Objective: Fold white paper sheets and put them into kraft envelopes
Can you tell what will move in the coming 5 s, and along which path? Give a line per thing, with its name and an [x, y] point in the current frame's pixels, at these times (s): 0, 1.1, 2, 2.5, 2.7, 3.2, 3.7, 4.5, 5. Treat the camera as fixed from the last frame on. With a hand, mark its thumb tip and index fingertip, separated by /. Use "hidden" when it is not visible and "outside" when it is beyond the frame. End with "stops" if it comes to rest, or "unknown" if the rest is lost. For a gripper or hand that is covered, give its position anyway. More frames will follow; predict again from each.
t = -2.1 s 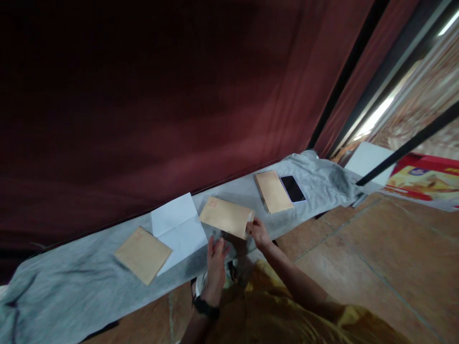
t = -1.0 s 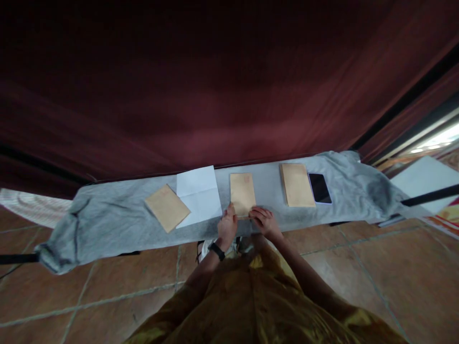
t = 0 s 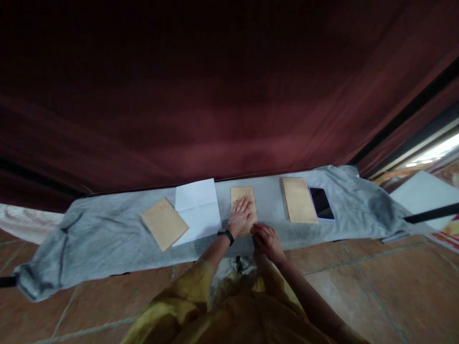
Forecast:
kraft envelope: [243, 203] [244, 200] [245, 205] [246, 196] [250, 199] [246, 208] [246, 208] [249, 207] [249, 211]
left hand: [251, 215]/[253, 204] [251, 215]/[254, 205] [237, 228]/[233, 215] [245, 213]/[242, 205] [248, 218]/[238, 208] [237, 230]/[238, 220] [254, 212]/[255, 200] [244, 233]/[245, 222] [242, 229]/[239, 225]
right hand: [256, 236]/[251, 231] [241, 242]/[242, 226] [243, 240]/[243, 225] [251, 222]/[247, 213] [256, 219]/[247, 220] [253, 238]/[250, 231] [251, 245]/[249, 230] [252, 241]/[250, 229] [255, 237]/[251, 228]

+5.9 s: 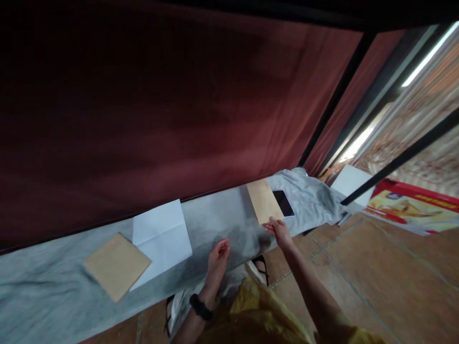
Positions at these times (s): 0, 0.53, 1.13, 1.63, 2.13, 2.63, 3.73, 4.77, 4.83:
white paper sheet: [162, 239] [162, 239] [162, 239] [162, 239] [162, 239] [154, 244] [201, 232] stops
kraft envelope: [117, 266] [117, 266] [139, 252] [156, 241] [105, 275] [109, 273] stops
left hand: [229, 244]/[229, 242] [172, 274]/[171, 265] unknown
right hand: [267, 215]/[270, 223] [267, 218]/[267, 227] [232, 244]/[233, 247] [207, 251]/[205, 252] [186, 261]/[183, 250] [188, 250]/[190, 247] [230, 251]/[235, 257] [205, 230]/[205, 218] [205, 231]/[205, 219]

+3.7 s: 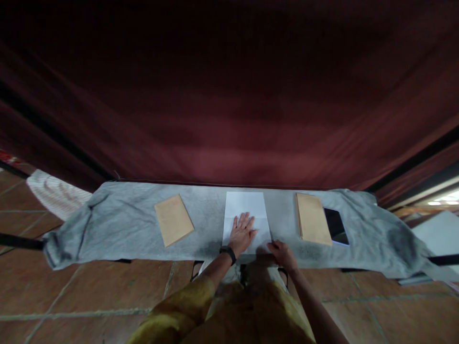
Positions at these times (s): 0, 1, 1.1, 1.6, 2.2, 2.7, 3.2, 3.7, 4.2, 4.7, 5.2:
white paper sheet: [246, 218] [244, 220] [244, 220] [244, 220] [244, 220] [244, 220] [247, 223] [246, 231] [241, 219] [241, 216] [241, 213]
left hand: [255, 231]/[254, 220] [236, 210]/[232, 200] [241, 209]/[239, 198] [231, 213]/[229, 203] [239, 234]/[239, 221] [229, 258]/[235, 244] [227, 256]/[233, 246] [223, 262]/[232, 258] [225, 219]/[224, 220] [231, 226]/[231, 212] [240, 227]/[243, 216]
right hand: [268, 247]/[273, 255] [248, 218]/[250, 207] [248, 218]/[250, 208] [248, 218]/[250, 207] [252, 236]/[252, 224] [265, 242]/[265, 230] [265, 257]/[264, 241] [271, 264]/[263, 255] [265, 229]/[263, 227] [262, 224]/[262, 222] [244, 224]/[243, 214]

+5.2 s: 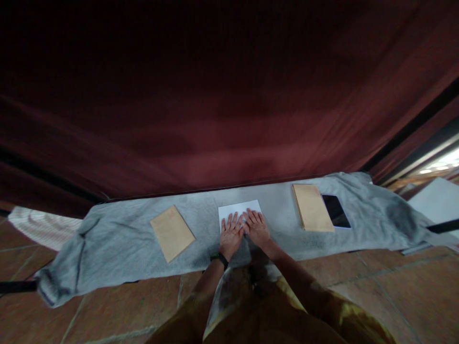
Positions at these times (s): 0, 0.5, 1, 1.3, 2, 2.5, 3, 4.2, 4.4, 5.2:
white paper sheet: [240, 214] [239, 217] [232, 196] [245, 218] [246, 235] [244, 233] [246, 234] [251, 227] stops
left hand: [241, 229]/[243, 217] [229, 221]/[223, 217] [226, 212]/[227, 209] [240, 240]/[246, 236] [242, 267]/[242, 242] [241, 233]/[242, 221] [258, 230]/[260, 220] [234, 240]/[235, 235] [235, 233]/[236, 231] [249, 235]/[246, 223]
right hand: [245, 225]/[243, 215] [251, 224]/[252, 213] [266, 216]/[264, 210] [277, 219]/[273, 211] [247, 234]/[242, 225] [247, 250]/[244, 234] [264, 263]/[258, 241] [268, 232]/[264, 234] [266, 227]/[264, 227] [261, 227]/[261, 219]

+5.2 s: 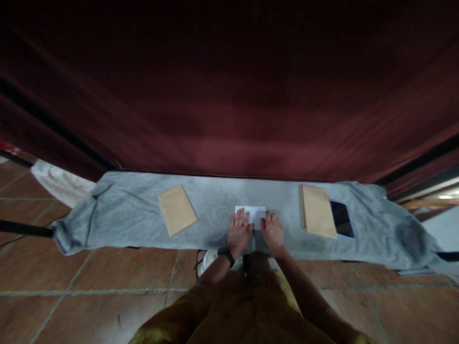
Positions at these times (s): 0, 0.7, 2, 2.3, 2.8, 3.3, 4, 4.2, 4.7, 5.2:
white paper sheet: [252, 216] [246, 216] [248, 227] [253, 216] [240, 232] [235, 228] [246, 229] stops
kraft envelope: [177, 209] [177, 209] [177, 209] [177, 209] [177, 209] [177, 209] [179, 212] [207, 218] [221, 223] [227, 229]
left hand: [250, 226]/[249, 213] [240, 224]/[238, 211] [238, 212]/[240, 210] [243, 210]/[245, 210] [238, 235]/[244, 229] [231, 227]/[228, 216] [180, 217]/[181, 217] [208, 229]/[206, 228] [224, 234]/[223, 240] [238, 250]/[238, 219]
right hand: [263, 220]/[264, 212] [260, 223]/[260, 211] [258, 223]/[260, 212] [283, 212]/[283, 202] [252, 226]/[249, 216] [252, 229]/[249, 218] [249, 227]/[249, 218] [233, 228]/[229, 226] [239, 233]/[234, 231] [252, 231]/[247, 227]

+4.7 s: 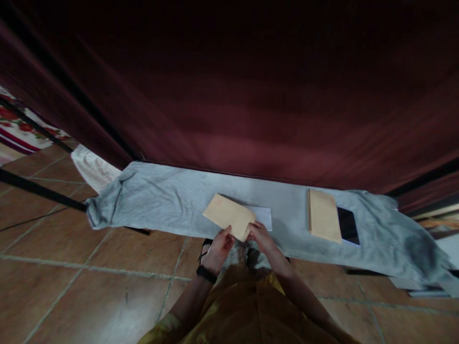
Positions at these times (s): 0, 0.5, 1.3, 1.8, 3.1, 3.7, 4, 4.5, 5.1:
white paper sheet: [261, 217] [261, 217] [261, 217] [261, 217] [255, 219] [272, 224] [263, 227] [258, 223] [261, 221]
kraft envelope: [229, 216] [234, 222] [239, 226] [243, 227] [216, 221] stops
left hand: [232, 225]/[230, 231] [244, 241]/[246, 213] [245, 244]/[252, 217] [235, 244]/[240, 214] [219, 236]/[224, 210] [219, 236]/[231, 212] [221, 236]/[229, 210] [221, 236]/[225, 208] [220, 237]/[226, 208]
right hand: [246, 225]/[242, 223] [258, 226]/[253, 221] unknown

